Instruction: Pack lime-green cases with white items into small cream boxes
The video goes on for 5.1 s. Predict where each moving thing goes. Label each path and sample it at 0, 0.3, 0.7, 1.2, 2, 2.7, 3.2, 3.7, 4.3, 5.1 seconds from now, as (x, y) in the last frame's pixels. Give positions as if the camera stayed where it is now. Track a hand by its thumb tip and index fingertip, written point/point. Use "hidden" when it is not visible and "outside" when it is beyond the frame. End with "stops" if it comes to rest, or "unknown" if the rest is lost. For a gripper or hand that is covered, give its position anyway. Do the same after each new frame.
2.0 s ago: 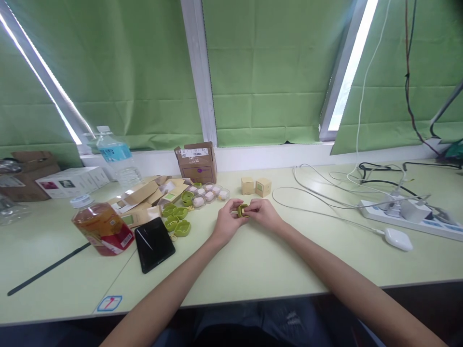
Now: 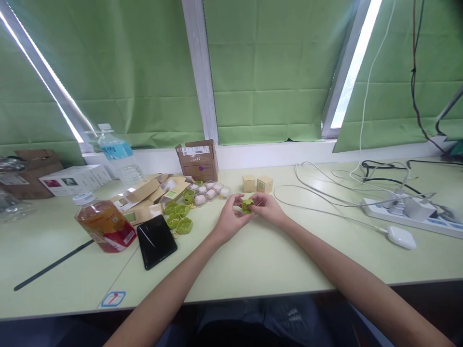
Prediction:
round white item: (225, 193) (225, 193) (225, 193) (225, 193) (225, 193) (226, 196) (236, 206) (241, 208) (241, 204) (241, 211)
clear plastic cover: hidden hidden hidden hidden hidden (226, 196) (234, 207) (238, 209) hidden hidden
left hand: (252, 215)/(246, 197) (245, 211)/(247, 207) (244, 213)/(246, 209) (245, 213)/(246, 208) (246, 209)/(245, 205) (227, 201)/(229, 194) (243, 210)/(238, 201) (246, 212)/(241, 198) (247, 206)/(239, 200) (244, 198)/(233, 207)
right hand: (248, 208)/(249, 204) (249, 212)/(249, 208) (249, 212)/(248, 210) (249, 210)/(247, 210) (247, 210)/(247, 209) (248, 206)/(245, 206) (254, 203)/(252, 203) (255, 203)/(252, 202) (247, 201)/(248, 200) (242, 205)/(237, 212)

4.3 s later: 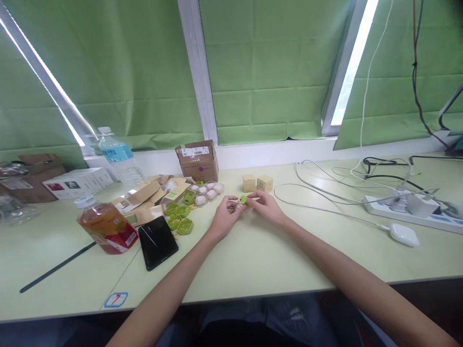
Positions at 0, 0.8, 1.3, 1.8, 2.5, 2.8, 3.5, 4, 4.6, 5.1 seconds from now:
lime-green plastic case: (244, 200) (244, 213) (242, 212) (249, 207) (248, 206) (247, 206) (248, 208) (248, 210) (253, 209) (243, 208)
clear plastic cover: hidden hidden (231, 201) (219, 202) hidden hidden hidden hidden hidden hidden
left hand: (247, 206)/(239, 200) (244, 197)/(234, 207) (232, 185)/(225, 199) (227, 201)/(222, 200) (244, 206)/(242, 196) (244, 202)/(242, 196) (248, 207)/(245, 201) (247, 203)/(241, 204) (254, 206)/(252, 202) (246, 203)/(240, 205)
right hand: (247, 201)/(248, 200) (242, 205)/(238, 212) (244, 207)/(236, 211) (250, 200)/(243, 205) (248, 197)/(246, 203) (248, 197)/(245, 203) (247, 198)/(247, 205) (244, 197)/(242, 207) (249, 191)/(250, 216) (242, 207)/(239, 202)

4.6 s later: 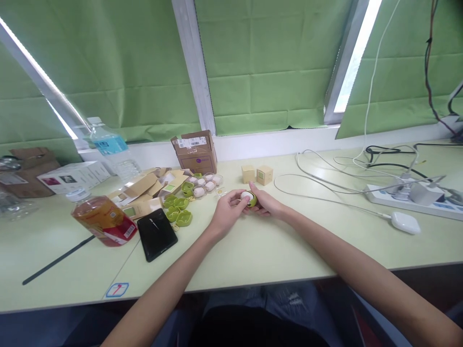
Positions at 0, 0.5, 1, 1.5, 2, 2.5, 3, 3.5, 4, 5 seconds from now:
lime-green plastic case: (252, 200) (241, 200) (243, 197) (244, 198) (243, 198) (242, 198) (243, 200) (241, 204) hidden hidden
left hand: (252, 197)/(251, 193) (244, 194)/(238, 196) (245, 194)/(237, 192) (247, 194)/(238, 194) (248, 196)/(240, 195) (247, 196)/(239, 197) (246, 200)/(242, 189) (247, 208)/(249, 201) (244, 206)/(244, 211) (245, 207)/(245, 212)
right hand: (248, 182)/(248, 207) (241, 198)/(237, 193) (244, 199)/(236, 187) (243, 199)/(237, 189) (244, 201)/(239, 188) (244, 201)/(239, 188) (246, 202)/(237, 189) (245, 201)/(238, 198) (246, 201)/(240, 209) (249, 202)/(238, 203)

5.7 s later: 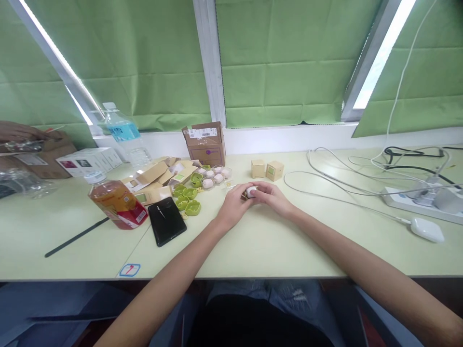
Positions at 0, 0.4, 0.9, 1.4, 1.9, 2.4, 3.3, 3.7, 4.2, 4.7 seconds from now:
lime-green plastic case: (247, 195) (247, 195) (250, 197) (248, 187) (218, 175) (229, 177) (249, 186) (252, 190) stops
round white item: (251, 192) (251, 193) (254, 196) (248, 181) (223, 172) hidden hidden hidden hidden hidden
left hand: (258, 198)/(257, 186) (256, 201)/(252, 189) (256, 206)/(254, 190) (255, 192)/(248, 179) (229, 175)/(221, 169) (237, 179)/(230, 173) (255, 191)/(253, 178) (256, 196)/(255, 185) (255, 197)/(256, 187) (255, 197)/(257, 190)
right hand: (252, 191)/(246, 187) (251, 198)/(246, 187) (255, 185)/(255, 194) (262, 174)/(253, 186) (255, 183)/(251, 188) (248, 195)/(246, 190) (248, 201)/(248, 193) (251, 204)/(252, 170) (249, 206)/(248, 175) (249, 205)/(247, 176)

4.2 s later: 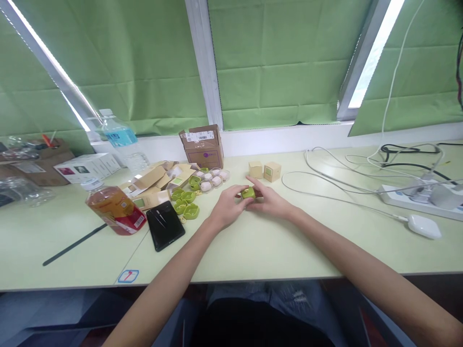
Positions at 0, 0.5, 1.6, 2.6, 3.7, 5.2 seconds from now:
lime-green plastic case: (248, 194) (248, 194) (246, 197) (246, 196) (249, 192) (262, 181)
small cream folding box: hidden hidden (184, 173) (175, 172) (172, 159) (243, 195)
left hand: (253, 199)/(253, 189) (253, 199)/(255, 192) (193, 177)/(189, 169) (172, 177)/(171, 171) (164, 167)/(156, 167) (240, 204)/(246, 187)
right hand: (247, 208)/(245, 177) (247, 208)/(244, 178) (246, 207)/(240, 191) (246, 205)/(240, 189) (249, 201)/(245, 185) (251, 197)/(243, 186)

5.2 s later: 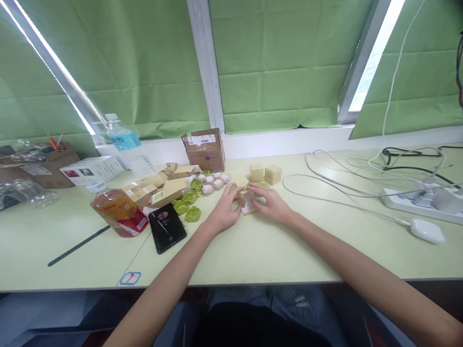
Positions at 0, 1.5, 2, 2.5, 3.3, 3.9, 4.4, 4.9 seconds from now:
left hand: (241, 207)/(247, 190) (245, 201)/(245, 193) (243, 198)/(242, 193) (239, 195)/(246, 193) (245, 197)/(242, 194) (246, 198)/(242, 191) (245, 198)/(240, 181) (244, 196)/(243, 195)
right hand: (252, 200)/(244, 189) (249, 198)/(248, 201) (246, 218)/(242, 199) (249, 201)/(245, 200) (250, 198)/(245, 195) (250, 199)/(243, 199) (248, 198)/(243, 201) (247, 196)/(244, 194)

